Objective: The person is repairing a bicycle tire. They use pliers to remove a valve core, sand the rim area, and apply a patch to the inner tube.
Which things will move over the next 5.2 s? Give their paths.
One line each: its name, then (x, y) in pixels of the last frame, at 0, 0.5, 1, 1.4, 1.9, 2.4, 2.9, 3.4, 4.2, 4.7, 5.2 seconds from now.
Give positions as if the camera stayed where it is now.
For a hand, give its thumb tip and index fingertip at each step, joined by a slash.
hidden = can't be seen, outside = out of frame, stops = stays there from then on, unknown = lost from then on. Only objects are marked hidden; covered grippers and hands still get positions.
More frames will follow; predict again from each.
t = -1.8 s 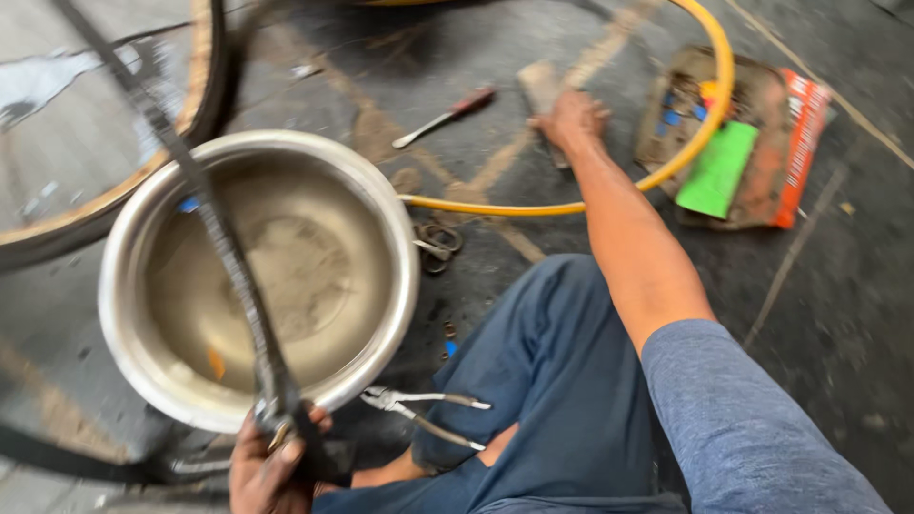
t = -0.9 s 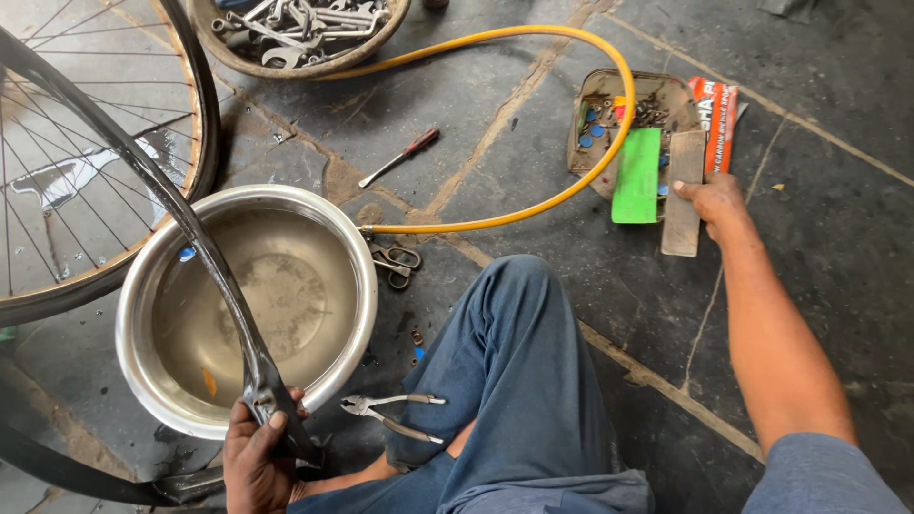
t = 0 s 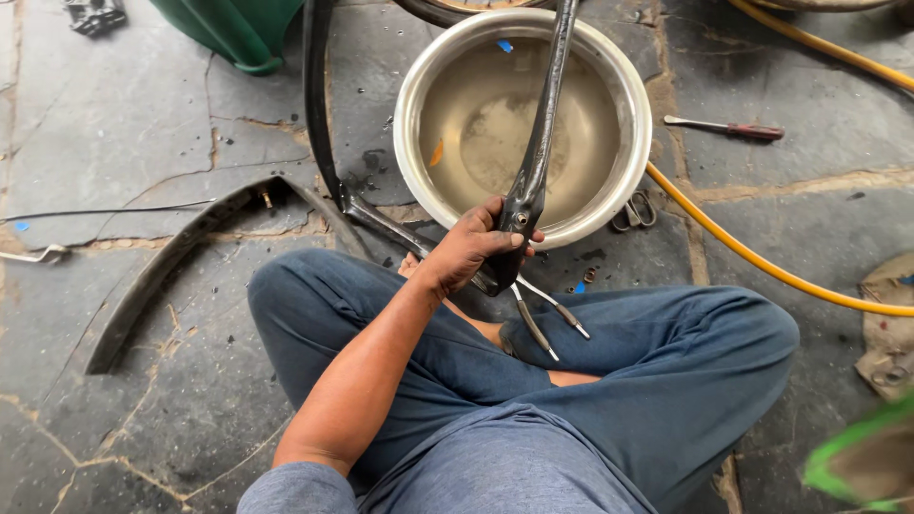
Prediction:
black bicycle inner tube: (537, 157) (523, 160) (529, 146) (526, 122) (517, 119) (528, 115) (518, 126) (528, 117) (512, 120) (509, 111) (507, 110)
flat brown sanding block: (874, 468) (784, 375) (639, 356) (528, 213) (544, 122) (534, 253) (495, 237) (588, 246) (579, 183) (522, 243) (558, 243)
green sheet: (850, 445) (714, 484) (602, 475) (496, 307) (504, 214) (498, 350) (434, 331) (558, 366) (525, 302) (498, 354) (532, 353)
left hand: (520, 238)/(529, 211) (514, 237)/(518, 217) (506, 237)/(522, 219) (508, 241)/(516, 233) (508, 247)/(526, 235) (509, 237)/(522, 231) (503, 245)/(515, 237) (501, 240)/(514, 214) (489, 240)/(504, 209) (488, 246)/(506, 222) (473, 236)/(492, 185)
right hand: (814, 368)/(853, 357) (741, 374)/(820, 369) (626, 325)/(657, 277) (508, 154)/(529, 123) (535, 94)/(564, 60) (522, 213)/(530, 174) (477, 186)/(473, 138) (579, 230)/(594, 193) (560, 131)/(583, 109) (494, 194)/(501, 148) (556, 254)/(568, 214)

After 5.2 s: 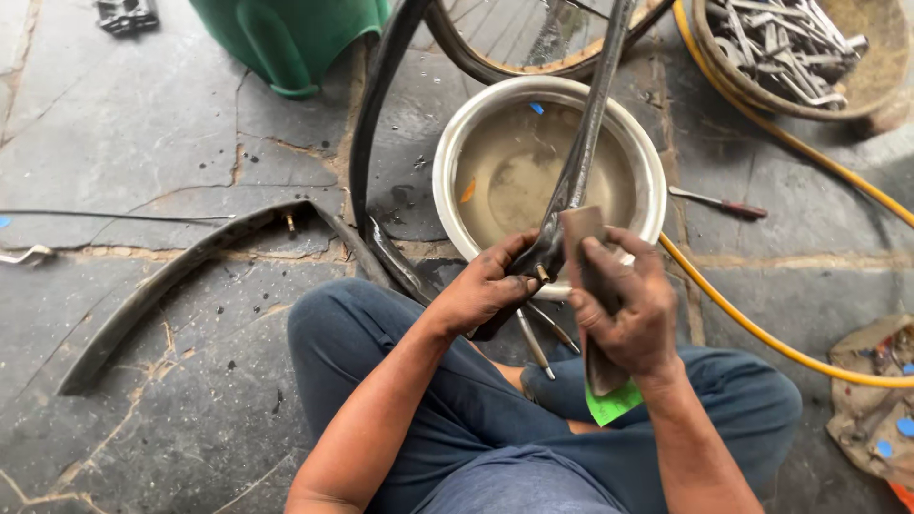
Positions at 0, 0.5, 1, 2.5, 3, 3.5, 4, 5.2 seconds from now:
black bicycle inner tube: (576, 174) (580, 175) (592, 163) (572, 165) (572, 178) (611, 69) (575, 187) (571, 177)
flat brown sanding block: (594, 297) (627, 242) (591, 295) (614, 306) (588, 292) (555, 175) (588, 314) (606, 302)
green sheet: (611, 404) (632, 358) (607, 406) (638, 405) (633, 398) (576, 289) (601, 425) (592, 414)
left hand: (531, 285)/(547, 238) (527, 294)/(545, 244) (537, 285)/(566, 253) (533, 273)/(545, 259) (538, 278)/(549, 269) (558, 298)/(561, 288) (551, 291)/(560, 286) (535, 293)/(553, 274)
right hand: (592, 307)/(605, 271) (597, 217)/(605, 188) (569, 260)/(581, 214) (591, 304)/(619, 246) (565, 306)/(578, 245) (526, 163)/(539, 101) (580, 272)/(592, 236) (604, 245)/(607, 209)

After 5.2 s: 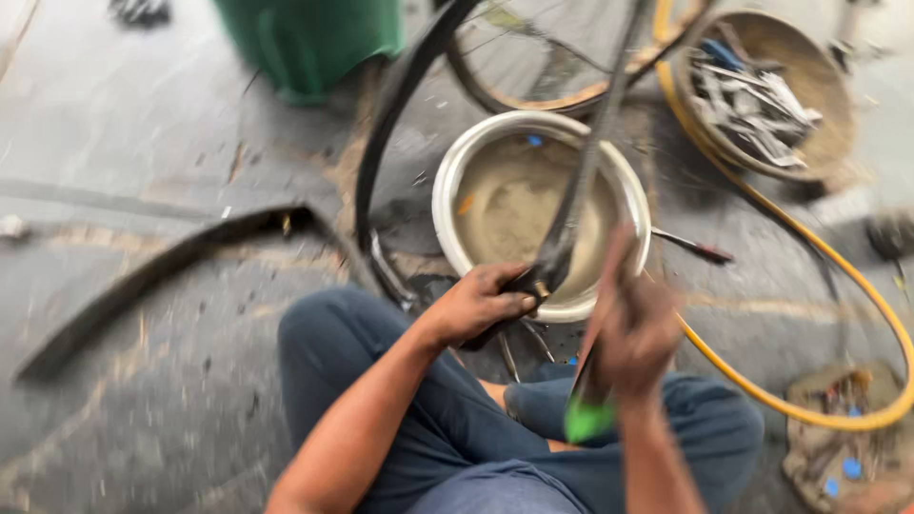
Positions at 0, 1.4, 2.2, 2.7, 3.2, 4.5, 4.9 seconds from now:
black bicycle inner tube: (574, 200) (578, 195) (583, 218) (577, 211) (580, 221) (574, 212) (579, 220)
flat brown sanding block: (607, 314) (582, 277) (633, 324) (610, 321) (622, 317) (613, 303) (630, 227)
green sheet: (588, 420) (572, 378) (630, 437) (600, 433) (614, 422) (623, 408) (602, 335)
left hand: (532, 305)/(550, 289) (530, 320)/(557, 293) (534, 304)/(545, 291) (527, 308)/(546, 292) (533, 307)/(533, 297) (533, 304)/(536, 303) (537, 313)/(538, 310)
right hand: (608, 261)/(613, 228) (572, 242)/(592, 232) (632, 319)/(646, 295) (597, 270)/(612, 258) (618, 303)/(642, 276) (587, 276)/(602, 234) (614, 214)/(646, 185)

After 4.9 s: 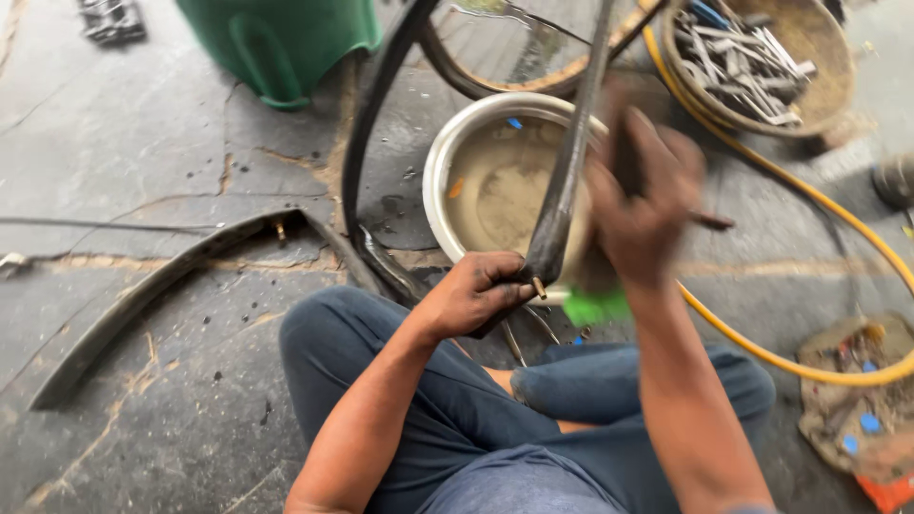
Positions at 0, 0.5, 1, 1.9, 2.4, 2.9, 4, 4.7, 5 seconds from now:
black bicycle inner tube: (561, 193) (561, 184) (558, 183) (545, 195) (552, 191) (575, 200) (562, 174) (572, 193) (566, 189)
flat brown sanding block: (611, 193) (632, 221) (579, 319) (554, 308) (569, 225) (595, 198) (594, 316) (581, 338) (607, 273)
green sheet: (596, 306) (608, 331) (576, 422) (569, 405) (561, 324) (590, 289) (615, 428) (570, 446) (580, 356)
left hand: (529, 291)/(531, 289) (527, 287)/(535, 278) (524, 295)/(533, 286) (514, 296)/(533, 265) (524, 312)/(552, 274) (534, 312)/(573, 262) (528, 293)/(538, 270) (540, 305)/(557, 283) (536, 304)/(555, 281)
right hand: (595, 182)/(623, 148) (616, 196)/(646, 165) (577, 240)/(599, 212) (548, 260)/(565, 229) (571, 199)/(597, 179) (586, 182)/(612, 159) (574, 298)/(598, 249) (567, 301)/(597, 268) (594, 248)/(631, 228)

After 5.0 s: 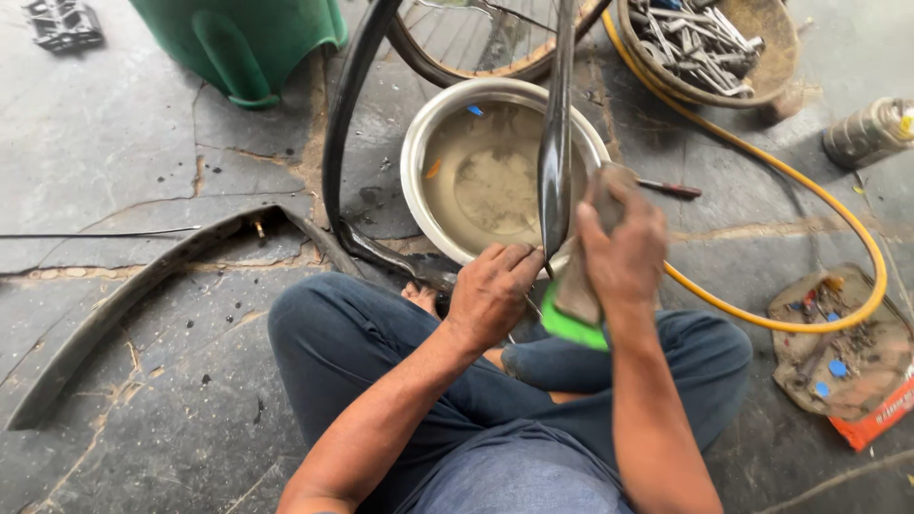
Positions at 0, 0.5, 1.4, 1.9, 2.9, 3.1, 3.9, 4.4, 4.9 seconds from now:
black bicycle inner tube: (554, 164) (562, 169) (552, 175) (548, 177) (555, 180) (552, 176) (531, 169) (538, 182) (442, 150)
flat brown sanding block: (596, 246) (604, 287) (603, 283) (574, 155) (569, 271) (621, 168) (558, 185) (589, 180) (515, 356)
green sheet: (573, 327) (586, 390) (618, 383) (579, 265) (567, 372) (586, 255) (559, 260) (583, 261) (549, 409)
left hand: (529, 279)/(546, 254) (525, 279)/(544, 256) (517, 268)/(530, 239) (519, 283)/(543, 261) (523, 276)/(537, 262) (523, 274)/(537, 254) (512, 278)/(536, 252) (494, 280)/(516, 239) (388, 198)/(378, 187)
right hand: (583, 221)/(617, 201) (586, 233)/(618, 210) (579, 272)/(606, 222) (544, 135)/(570, 73) (568, 224)/(586, 197) (630, 143)/(660, 124) (547, 158)/(576, 135) (585, 147)/(605, 125) (500, 348)/(512, 332)

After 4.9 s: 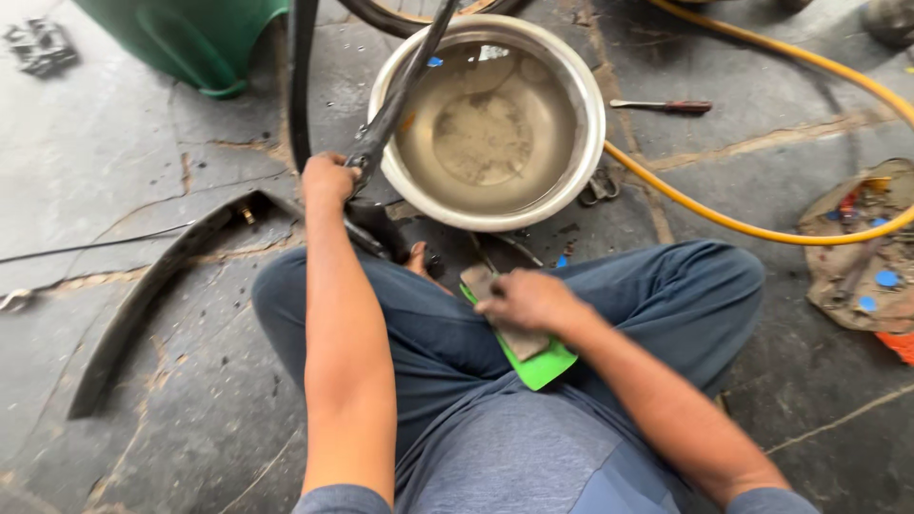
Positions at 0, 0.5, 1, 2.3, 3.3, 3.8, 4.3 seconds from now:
black bicycle inner tube: (388, 114) (382, 125) (383, 133) (311, 172) stops
flat brown sanding block: (503, 311) (477, 277) stops
green sheet: (536, 360) (514, 340) stops
cut piece of old inner tube: (164, 263) (164, 263) (164, 263) (188, 277) (181, 239) (195, 230) (228, 277)
metal scissors: (598, 187) (598, 187) (602, 200) hidden (378, 400) (380, 373) (362, 394)
left hand: (357, 174)/(346, 164) (352, 160)/(349, 153) (344, 160)/(331, 163) (199, 349)/(179, 306) (226, 225)/(190, 193) (261, 229)/(229, 194) (324, 344)/(323, 356)
right hand: (484, 305)/(500, 287) (561, 242)/(568, 235) (596, 206)/(603, 202) (561, 286)/(586, 278) (468, 429)/(443, 420) (431, 409)/(445, 397) (428, 425)/(440, 408)

